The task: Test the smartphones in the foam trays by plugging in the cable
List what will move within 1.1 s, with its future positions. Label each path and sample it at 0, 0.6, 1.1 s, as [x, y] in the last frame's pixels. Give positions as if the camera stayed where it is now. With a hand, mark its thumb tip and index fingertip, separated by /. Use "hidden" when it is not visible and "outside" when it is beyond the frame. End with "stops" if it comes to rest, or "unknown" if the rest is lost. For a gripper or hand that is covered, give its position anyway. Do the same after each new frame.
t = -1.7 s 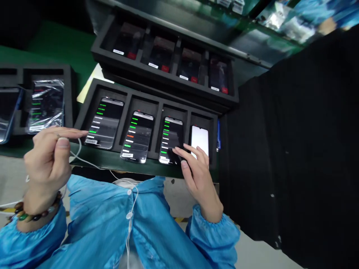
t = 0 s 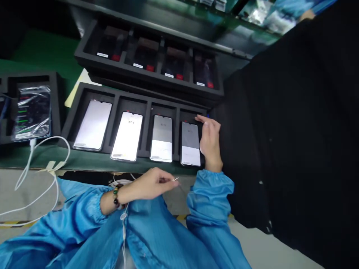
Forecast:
thin white cable with plug: [173, 180] [187, 177] [187, 177]
left hand: [185, 185]/[177, 193] [197, 173]/[194, 181] [195, 169]/[191, 177]

